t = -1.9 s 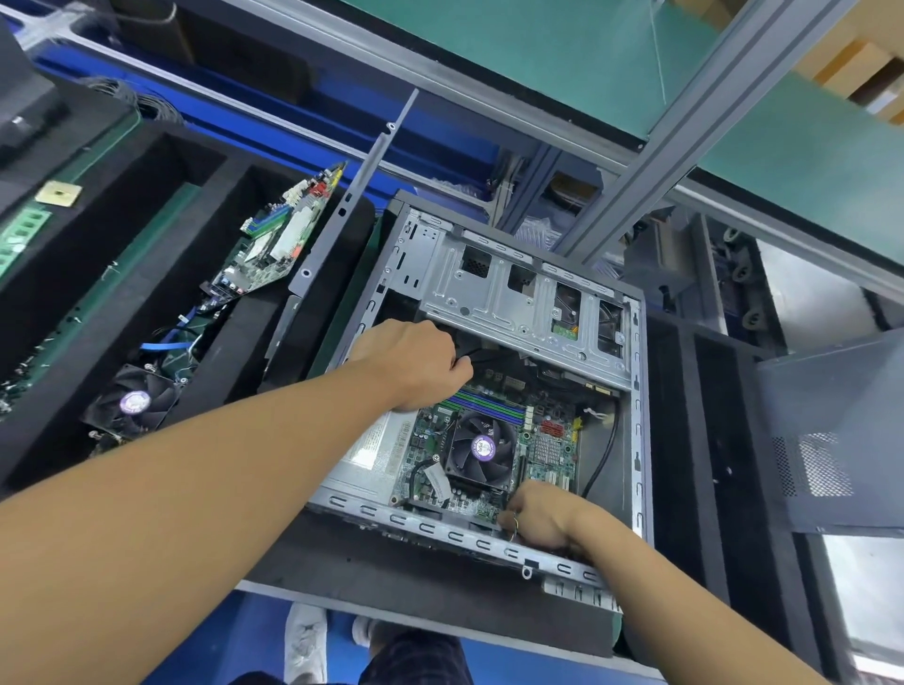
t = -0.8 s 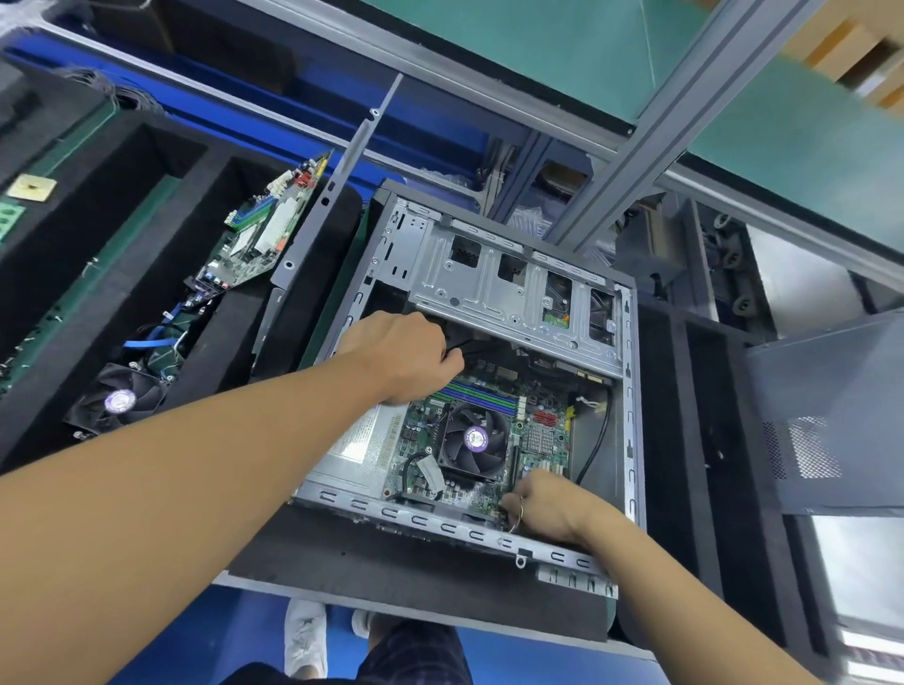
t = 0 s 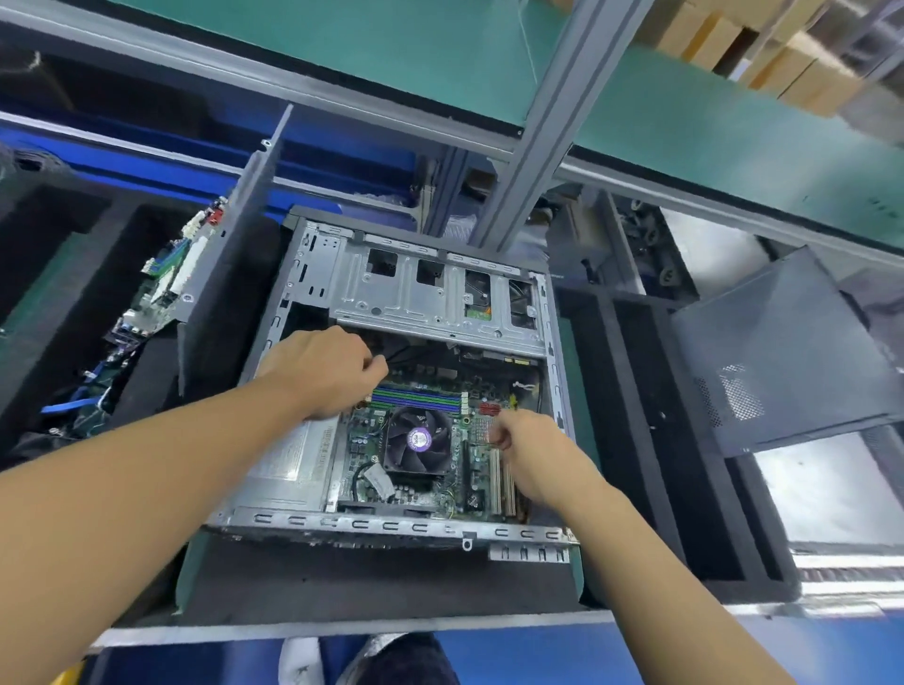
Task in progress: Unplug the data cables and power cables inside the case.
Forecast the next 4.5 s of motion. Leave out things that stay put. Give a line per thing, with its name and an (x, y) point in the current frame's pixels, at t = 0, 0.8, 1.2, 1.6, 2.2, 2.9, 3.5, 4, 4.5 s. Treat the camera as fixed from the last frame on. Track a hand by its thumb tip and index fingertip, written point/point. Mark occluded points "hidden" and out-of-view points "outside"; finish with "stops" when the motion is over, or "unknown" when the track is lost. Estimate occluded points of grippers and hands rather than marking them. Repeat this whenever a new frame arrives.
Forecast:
long black cable: hidden hidden hidden (528, 486) (539, 481) (511, 450) stops
left hand: (384, 345)/(343, 381) (518, 498)/(513, 492) (520, 514)/(522, 479) (524, 506)/(514, 473) (535, 498)/(523, 480) (478, 501)/(470, 465) (499, 407)/(479, 404) (523, 398)/(500, 393) (506, 389)/(496, 398)
right hand: (523, 445)/(491, 439) (517, 410)/(491, 408) (512, 410)/(495, 414) (519, 403)/(497, 412) (518, 406)/(502, 415) (550, 394)/(545, 358) (550, 375)/(553, 398) stops

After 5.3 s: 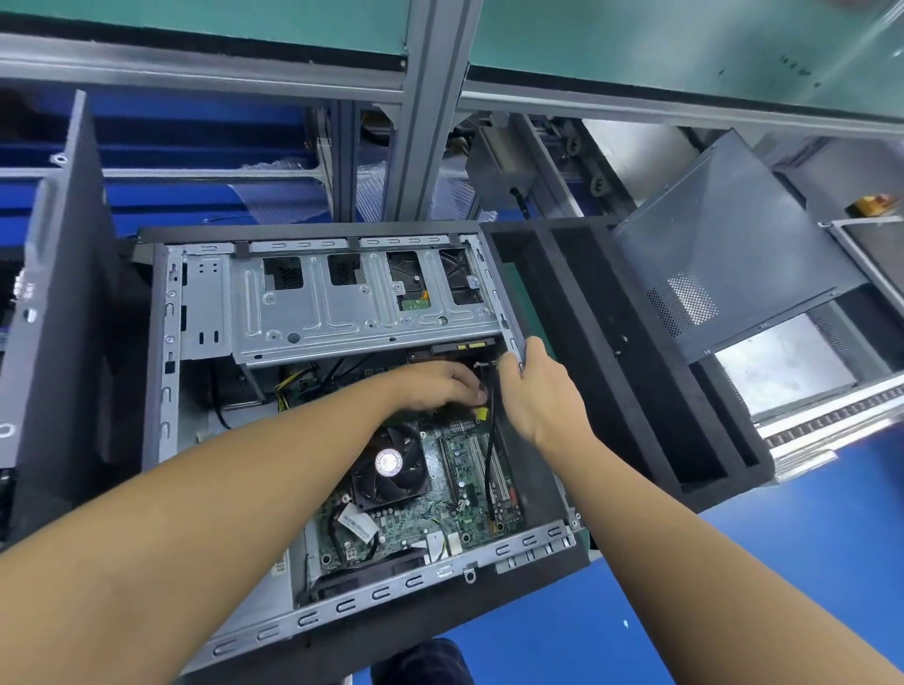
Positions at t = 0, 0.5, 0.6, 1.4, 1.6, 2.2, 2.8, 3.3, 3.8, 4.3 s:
long black cable: (490, 452) (490, 452) (490, 452) (490, 452) (490, 452) (490, 452) (448, 475) (523, 444) stops
black cable with yellow connector: (482, 408) (466, 416) (466, 416) (466, 416) (466, 416) (466, 416) (432, 418) (450, 419) stops
left hand: (488, 398)/(481, 399) (448, 366)/(427, 397) (446, 367)/(434, 386) (428, 375)/(467, 372) (414, 364)/(450, 350) (429, 349)/(457, 337) (457, 378)/(465, 402) (417, 382)/(412, 388) (415, 475)/(395, 432) (390, 484)/(395, 424)
right hand: (510, 352)/(520, 371) (511, 353)/(519, 374) (512, 352)/(520, 373) (510, 351)/(521, 373) (510, 352)/(522, 374) (512, 353)/(522, 374) (514, 354)/(519, 374) (514, 353)/(519, 372) (513, 357)/(522, 366) (451, 441)/(448, 440)

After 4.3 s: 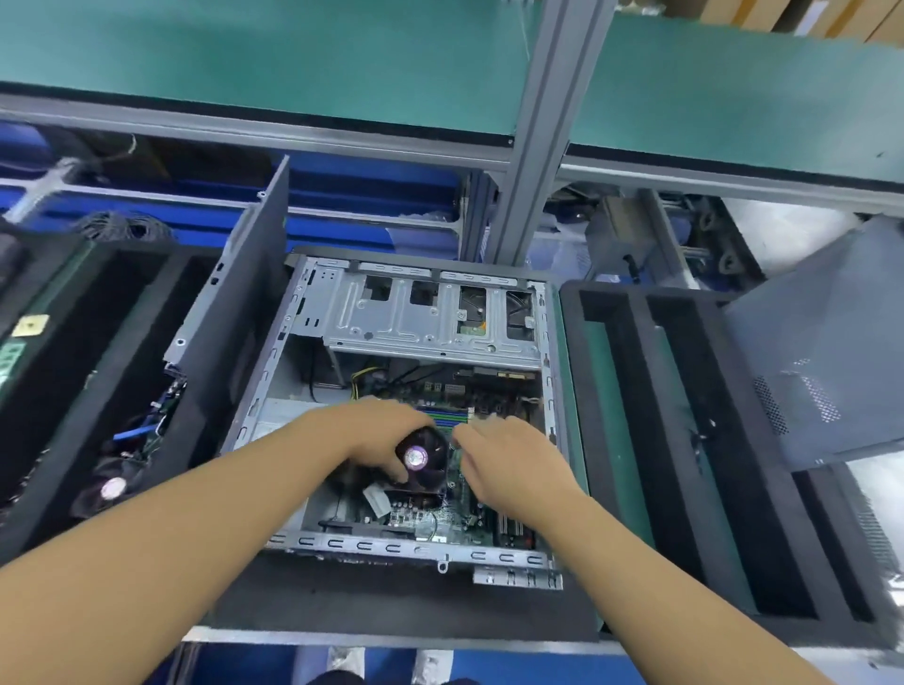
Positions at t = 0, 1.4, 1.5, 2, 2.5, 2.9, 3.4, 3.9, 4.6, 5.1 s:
black fan cable with white label: (377, 500) (361, 491) (360, 491) (360, 488) (372, 496) (374, 491) (380, 493) (372, 500) (399, 503) (395, 502)
left hand: (411, 477)/(432, 431) (369, 390)/(354, 410) (371, 392)/(354, 409) (379, 403)/(357, 414) (376, 402)/(354, 415) (374, 400)/(354, 414) (374, 401)/(354, 415) (373, 401)/(354, 415) (375, 399)/(352, 416) (436, 451)/(429, 453)
right hand: (466, 452)/(466, 451) (391, 499)/(379, 500) (386, 495)/(379, 500) (387, 492)/(382, 499) (407, 494)/(396, 504) (382, 509)/(399, 506) (379, 506)/(418, 506) (409, 507)/(401, 524) (455, 505)/(436, 512) (518, 433)/(480, 433)

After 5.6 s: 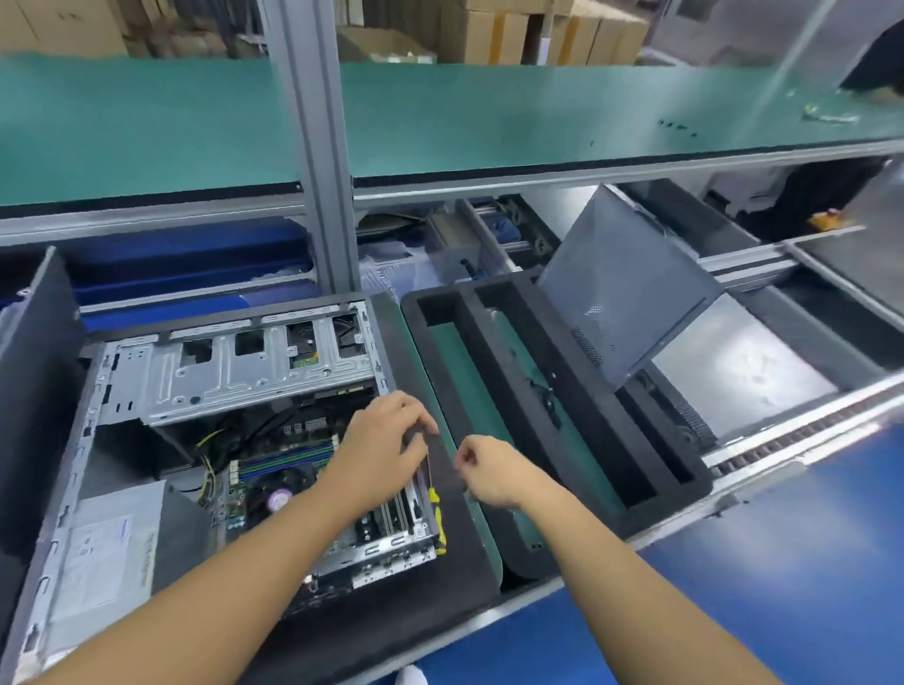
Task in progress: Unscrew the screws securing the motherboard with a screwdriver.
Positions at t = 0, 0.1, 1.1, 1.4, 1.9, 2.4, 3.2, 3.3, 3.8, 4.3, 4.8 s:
yellow and black screwdriver: (436, 516) (436, 516) (364, 375) (326, 406) (322, 413) (324, 420) (323, 424) (321, 418) (309, 426) (316, 416) (315, 418)
left hand: (417, 434)/(435, 437) (424, 436)/(442, 436) (279, 459)/(284, 441) (300, 474)/(298, 466) (318, 440)/(327, 435) (322, 442)/(347, 436) (321, 444)/(349, 443) (326, 444)/(351, 438) (340, 443)/(333, 445) (343, 440)/(356, 419) (351, 443)/(355, 432)
right hand: (465, 462)/(457, 473) (449, 482)/(462, 490) (373, 381)/(380, 371) (331, 393)/(352, 389) (332, 402)/(344, 401) (333, 415)/(343, 412) (331, 417)/(343, 414) (321, 419)/(338, 415) (333, 422)/(323, 417) (328, 398)/(334, 393) (324, 399)/(347, 390)

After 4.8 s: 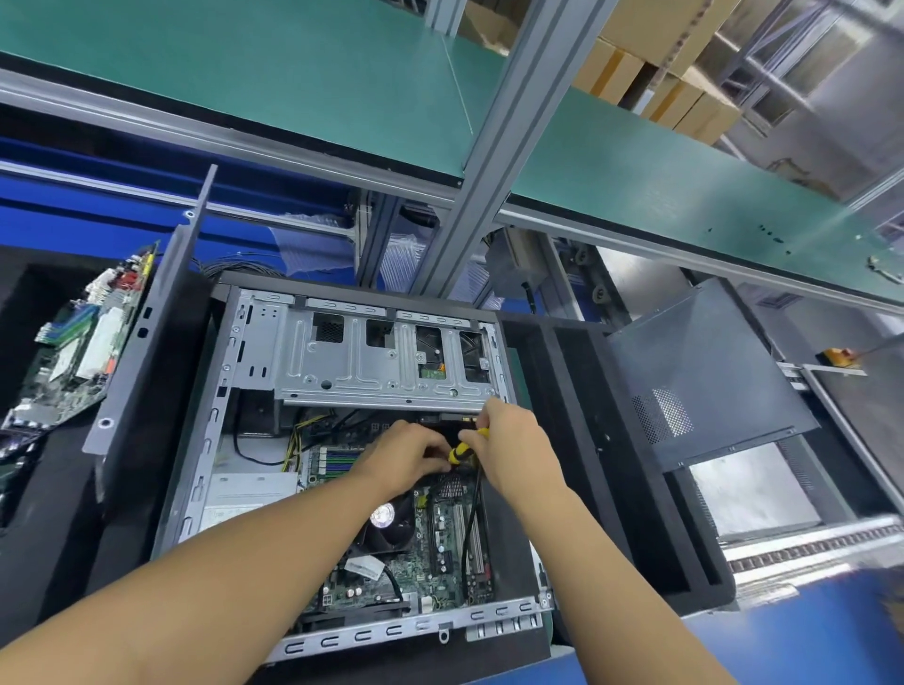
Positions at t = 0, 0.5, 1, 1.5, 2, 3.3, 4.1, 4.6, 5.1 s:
left hand: (450, 467)/(454, 456) (448, 466)/(434, 465) (443, 463)/(434, 461) (436, 464)/(438, 456) (441, 464)/(436, 455) (440, 467)/(443, 458) stops
right hand: (462, 426)/(483, 424) (455, 425)/(485, 427) (447, 419)/(470, 416) (477, 434)/(456, 418) (458, 411)/(472, 411) (472, 420)/(457, 409) (460, 426)/(452, 412) (468, 425)/(450, 416) (471, 421)/(455, 409)

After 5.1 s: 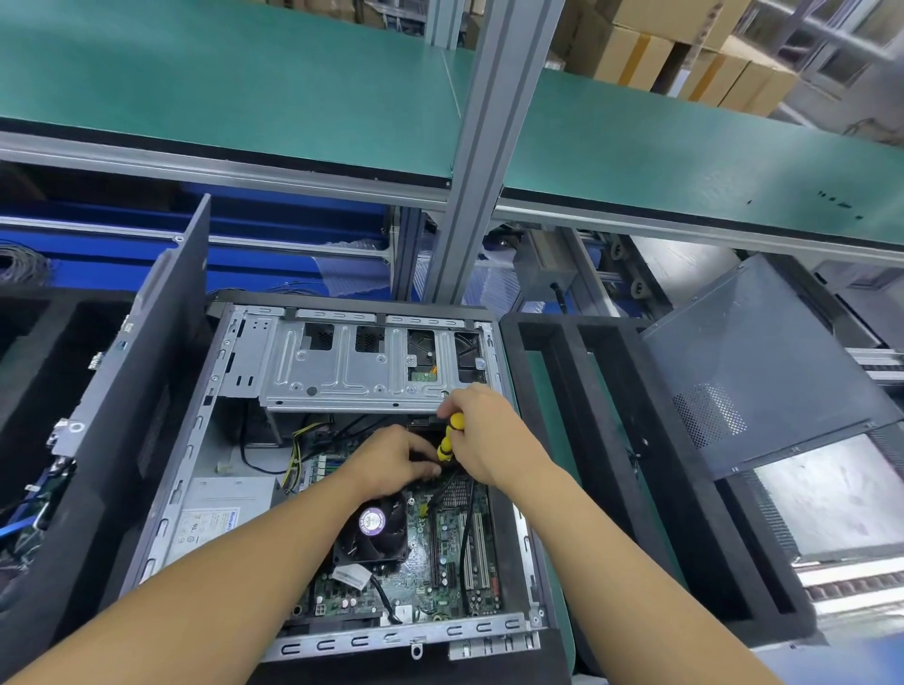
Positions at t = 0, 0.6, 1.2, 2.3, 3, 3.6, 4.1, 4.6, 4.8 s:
yellow and black screwdriver: (448, 443) (448, 444) (447, 446) (450, 453) (450, 451) (449, 451) (449, 452) (459, 446) (465, 439)
left hand: (441, 469)/(444, 466) (392, 450)/(402, 451) (387, 447)/(378, 460) (384, 447)/(376, 458) (384, 447)/(378, 462) (385, 448)/(377, 461) (384, 448)/(378, 461) (401, 462)/(408, 454) (425, 484)/(421, 455)
right hand: (457, 422)/(442, 411) (466, 428)/(443, 422) (461, 421)/(448, 407) (439, 434)/(445, 435) (446, 440)/(440, 434) (463, 441)/(442, 423) (451, 438)/(440, 421) (462, 421)/(458, 425) (470, 407)/(464, 412)

